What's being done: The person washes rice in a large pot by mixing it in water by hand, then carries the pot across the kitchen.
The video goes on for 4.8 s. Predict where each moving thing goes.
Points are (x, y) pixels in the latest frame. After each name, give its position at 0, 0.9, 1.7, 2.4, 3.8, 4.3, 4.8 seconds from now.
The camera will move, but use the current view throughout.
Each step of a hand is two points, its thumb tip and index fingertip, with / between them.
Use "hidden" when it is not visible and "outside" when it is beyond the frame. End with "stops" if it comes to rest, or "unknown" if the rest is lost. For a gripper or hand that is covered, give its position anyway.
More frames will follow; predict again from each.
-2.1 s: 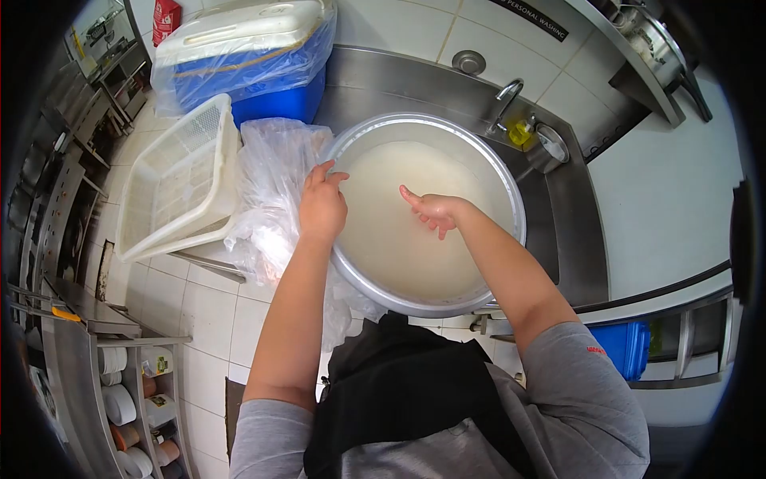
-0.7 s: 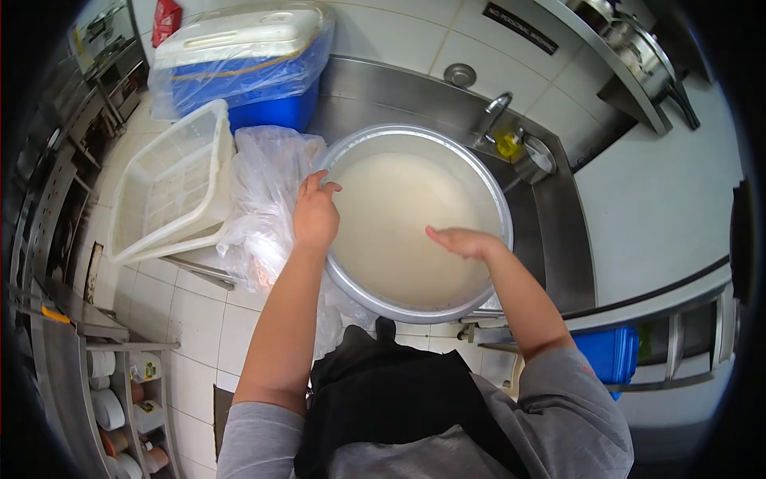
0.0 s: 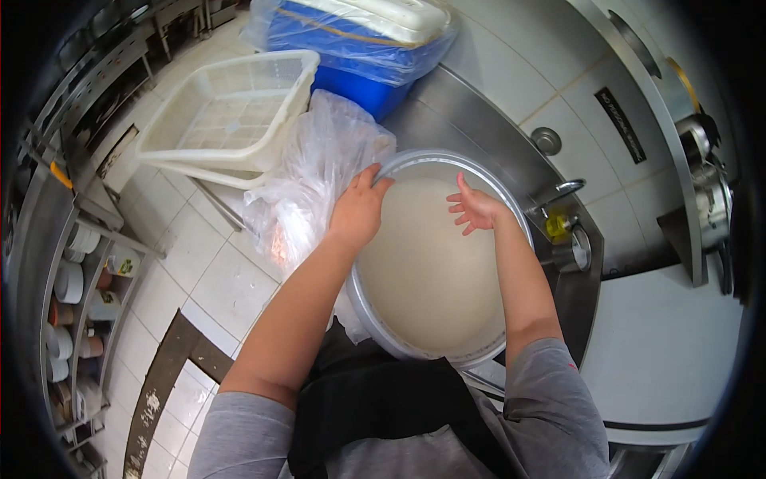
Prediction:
right hand: (460, 173)/(450, 202) (438, 221)/(438, 243) (473, 251)/(467, 261) (437, 304)/(427, 302) (444, 182)/(453, 195) (376, 258)/(371, 243) (402, 180)/(412, 199)

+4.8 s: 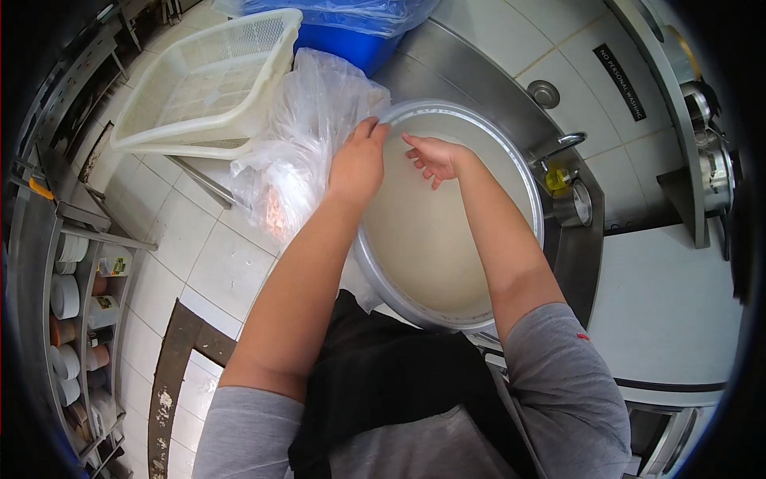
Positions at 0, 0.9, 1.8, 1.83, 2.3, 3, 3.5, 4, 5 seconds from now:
left hand: (369, 150)/(384, 125) (389, 163)/(400, 146) (533, 151)/(529, 147) (543, 156)/(539, 151) (529, 176)/(530, 160) (417, 254)/(436, 223) (382, 240)/(393, 207) (423, 295)/(409, 278) (372, 174)/(382, 150)
right hand: (401, 133)/(411, 153) (460, 223)/(448, 225) (541, 173)/(533, 157) (549, 178)/(541, 162) (539, 179)/(534, 168) (468, 232)/(477, 206) (482, 267)/(479, 239) (431, 309)/(435, 306) (409, 184)/(414, 188)

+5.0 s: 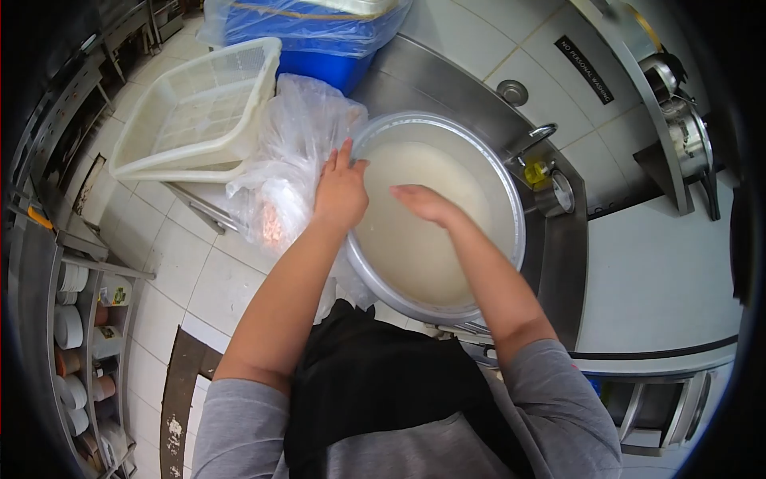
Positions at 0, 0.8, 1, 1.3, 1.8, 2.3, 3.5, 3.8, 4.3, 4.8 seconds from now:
right hand: (391, 189)/(396, 194) (481, 201)/(470, 227) (478, 202)/(469, 229) (470, 211)/(463, 230) (449, 197)/(431, 215) (431, 130)/(428, 159) (364, 238)/(359, 219) (381, 165)/(382, 169) unknown

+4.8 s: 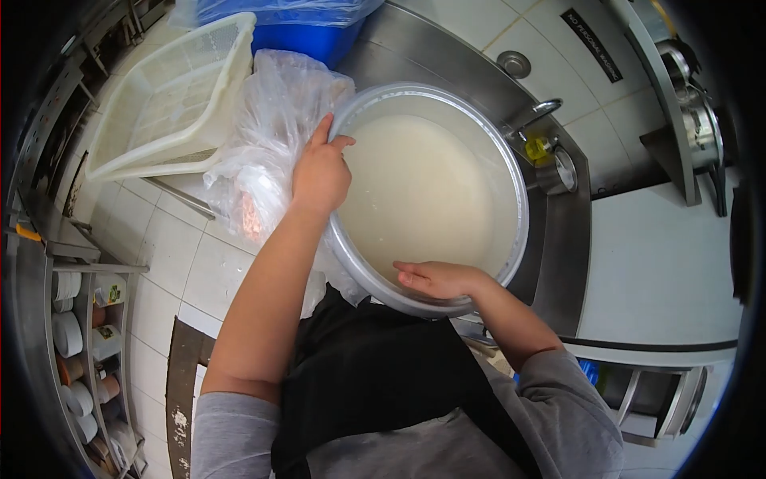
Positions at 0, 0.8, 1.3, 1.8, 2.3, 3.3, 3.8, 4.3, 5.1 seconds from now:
left hand: (336, 157)/(350, 142) (337, 158)/(351, 144) (336, 156)/(349, 142) (336, 160)/(348, 142) (361, 175)/(365, 165) (533, 169)/(519, 150) (409, 226)/(416, 191) (384, 228)/(390, 198) (413, 281)/(403, 273)
right hand: (401, 276)/(398, 265) (478, 144)/(466, 169) (467, 139)/(458, 168) (431, 165)/(429, 192) (470, 165)/(453, 178) (533, 163)/(531, 150) (426, 204)/(420, 183) (433, 231)/(438, 206) (431, 285)/(434, 281)

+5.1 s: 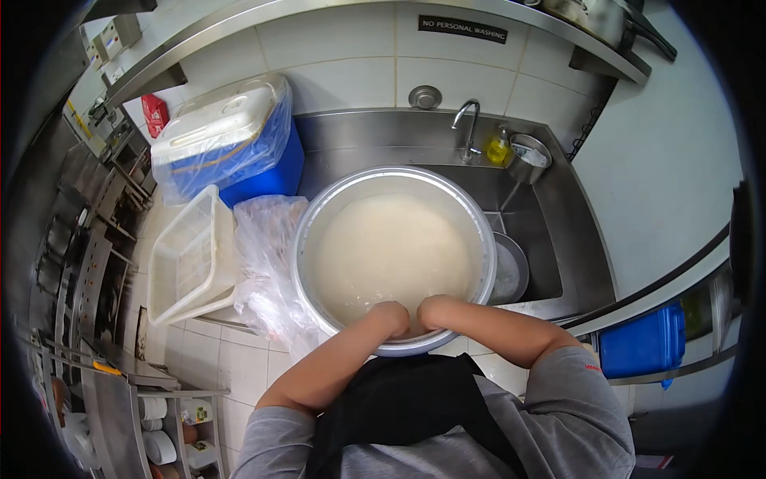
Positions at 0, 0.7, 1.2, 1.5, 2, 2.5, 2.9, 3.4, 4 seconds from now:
left hand: (403, 330)/(396, 326) (324, 269)/(323, 259) (318, 267)/(321, 257) stops
right hand: (427, 327)/(432, 322) (364, 246)/(390, 254) (361, 248)/(389, 255) (335, 281)/(341, 268) (414, 228)/(431, 247) (414, 239)/(432, 255) (388, 305)/(400, 309) (354, 192)/(373, 210) (354, 219)/(375, 234)

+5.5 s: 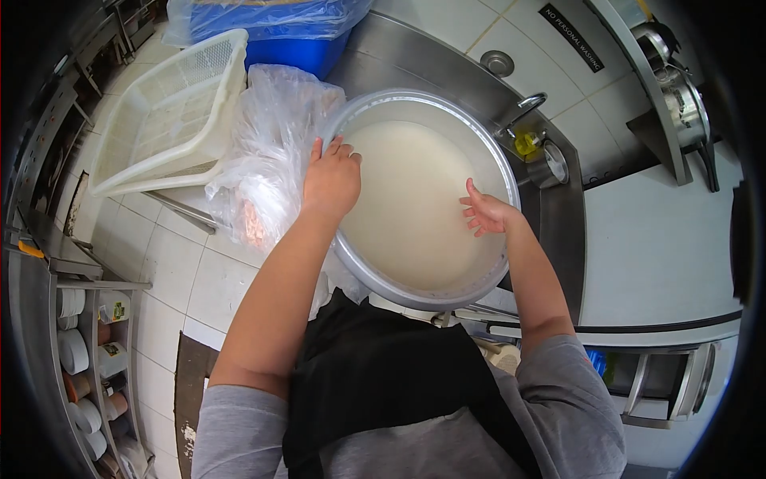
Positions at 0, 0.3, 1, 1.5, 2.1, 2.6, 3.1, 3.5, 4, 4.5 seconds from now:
left hand: (350, 168)/(352, 160) (347, 168)/(354, 159) (349, 167)/(351, 160) (347, 166)/(351, 160) (348, 166)/(352, 160) (344, 167)/(355, 160) (349, 168)/(358, 162) (354, 170)/(358, 163) (378, 219)/(383, 203) (397, 278)/(385, 278)
right hand: (469, 178)/(462, 203) (467, 179)/(461, 204) (445, 188)/(429, 207) unknown

